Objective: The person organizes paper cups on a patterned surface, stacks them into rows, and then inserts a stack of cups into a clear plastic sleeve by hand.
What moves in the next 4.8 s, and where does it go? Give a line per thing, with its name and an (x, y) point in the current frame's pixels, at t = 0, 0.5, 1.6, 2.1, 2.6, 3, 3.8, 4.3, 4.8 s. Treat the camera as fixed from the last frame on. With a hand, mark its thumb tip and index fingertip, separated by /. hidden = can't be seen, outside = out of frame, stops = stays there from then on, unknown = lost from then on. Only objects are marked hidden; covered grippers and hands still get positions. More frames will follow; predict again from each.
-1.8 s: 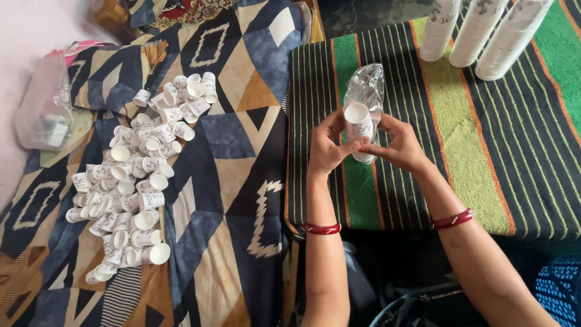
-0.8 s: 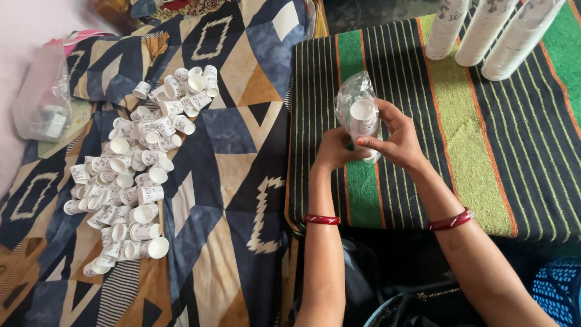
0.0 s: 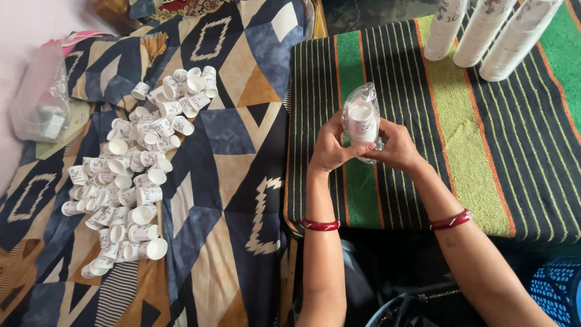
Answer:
stack of white paper cups: (362, 128) (360, 127) (367, 127) (363, 123) (351, 118) (341, 113) (374, 119) (375, 127) (377, 134)
clear plastic sleeve: (361, 118) (361, 123) (367, 123) (364, 119) (351, 115) (347, 113) (379, 118) (379, 116) (374, 127)
left hand: (371, 147)/(363, 110) (371, 148)/(362, 124) (369, 157)/(360, 114) (374, 149)/(363, 118) (366, 140)/(357, 124) (345, 117)/(345, 108) (372, 139)/(359, 105) (383, 132)/(366, 90) (383, 141)/(368, 96)
right hand: (359, 152)/(364, 126) (361, 160)/(365, 135) (356, 146)/(364, 110) (361, 157)/(359, 128) (361, 159)/(365, 129) (380, 137)/(382, 104) (405, 103)/(406, 93) (425, 108)/(435, 79) (388, 130)/(390, 114)

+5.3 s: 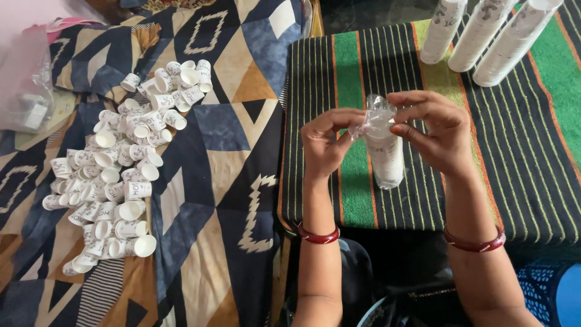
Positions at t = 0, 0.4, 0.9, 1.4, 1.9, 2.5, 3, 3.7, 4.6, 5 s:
left hand: (362, 127)/(360, 117) (362, 122)/(359, 116) (366, 120)/(362, 113) (365, 128)/(368, 121) (372, 149)/(373, 127) (373, 152)/(374, 127) (376, 152)/(381, 131) (393, 153)/(384, 136) (395, 153)/(384, 124) (403, 152)/(389, 109)
right hand: (390, 130)/(394, 119) (388, 137)/(389, 107) (385, 125)/(395, 110) (396, 117)/(396, 112) (406, 134)/(396, 119) (399, 153)/(393, 135) (400, 153)/(393, 136) (397, 161)/(387, 134) (395, 163)/(386, 138) (402, 163)/(387, 137)

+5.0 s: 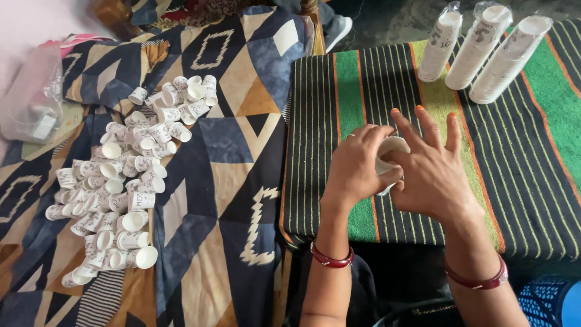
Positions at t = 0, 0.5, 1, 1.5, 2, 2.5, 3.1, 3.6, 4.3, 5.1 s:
stack of white paper cups: (390, 162) (390, 164) (377, 144) (386, 120) (407, 119) (496, 94) (526, 67) (528, 64) (526, 66) (470, 102)
clear plastic sleeve: (390, 162) (390, 164) (377, 144) (386, 120) (409, 118) (500, 92) (531, 65) (531, 60) (529, 63) (470, 102)
left hand: (402, 171)/(389, 130) (399, 171)/(389, 136) (362, 137)/(345, 123) (333, 125)/(344, 124) (357, 128)/(376, 129) (391, 141)/(402, 144) (398, 145)/(406, 146) (401, 147)/(407, 148) (402, 147)/(408, 148) (395, 146)/(396, 147)
right hand: (401, 182)/(387, 157) (404, 183)/(388, 159) (412, 161)/(417, 124) (402, 154)/(470, 80) (381, 152)/(391, 119) (445, 116)/(467, 96) (489, 93)/(525, 71) (489, 93)/(524, 71) (484, 103)/(520, 86) (396, 167)/(412, 161)

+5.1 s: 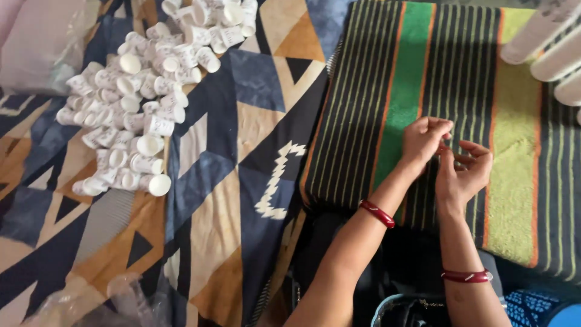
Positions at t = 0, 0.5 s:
left hand: (451, 125)/(451, 126) (444, 127)/(437, 129)
right hand: (448, 148)/(468, 146) (435, 151)/(446, 152)

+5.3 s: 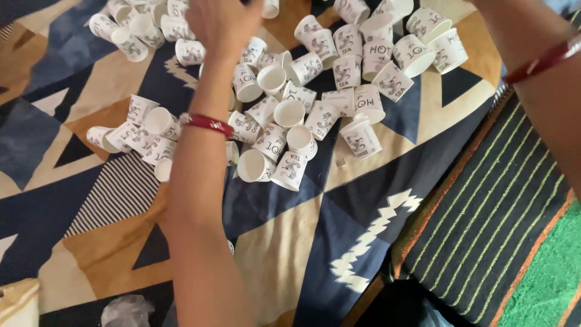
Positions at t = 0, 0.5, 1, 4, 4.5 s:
white printed paper cup: hidden hidden (255, 44) (273, 68) (278, 39)

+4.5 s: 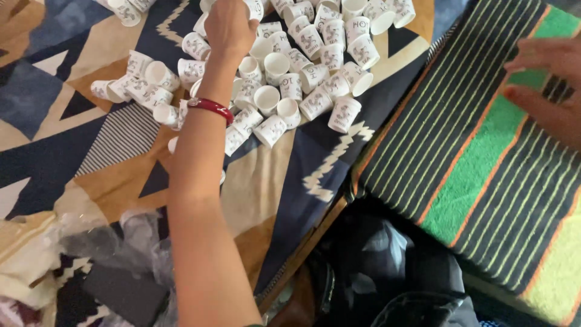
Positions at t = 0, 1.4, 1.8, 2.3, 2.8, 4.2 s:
white printed paper cup: (253, 9) (469, 130) (468, 139) (465, 139) (469, 138) (471, 132)
white printed paper cup: hidden (392, 79) (392, 79) (392, 79) (392, 79) (415, 46)
left hand: (257, 25)/(244, 20) (472, 140)/(471, 113) (469, 148)/(474, 125) (474, 151)/(477, 125) (377, 106)/(365, 89) (397, 63)/(392, 40)
right hand: (505, 94)/(515, 69) (464, 160)/(486, 143) (458, 157)/(485, 136) (460, 153)/(476, 133) (446, 152)/(499, 125) (453, 145)/(484, 124)

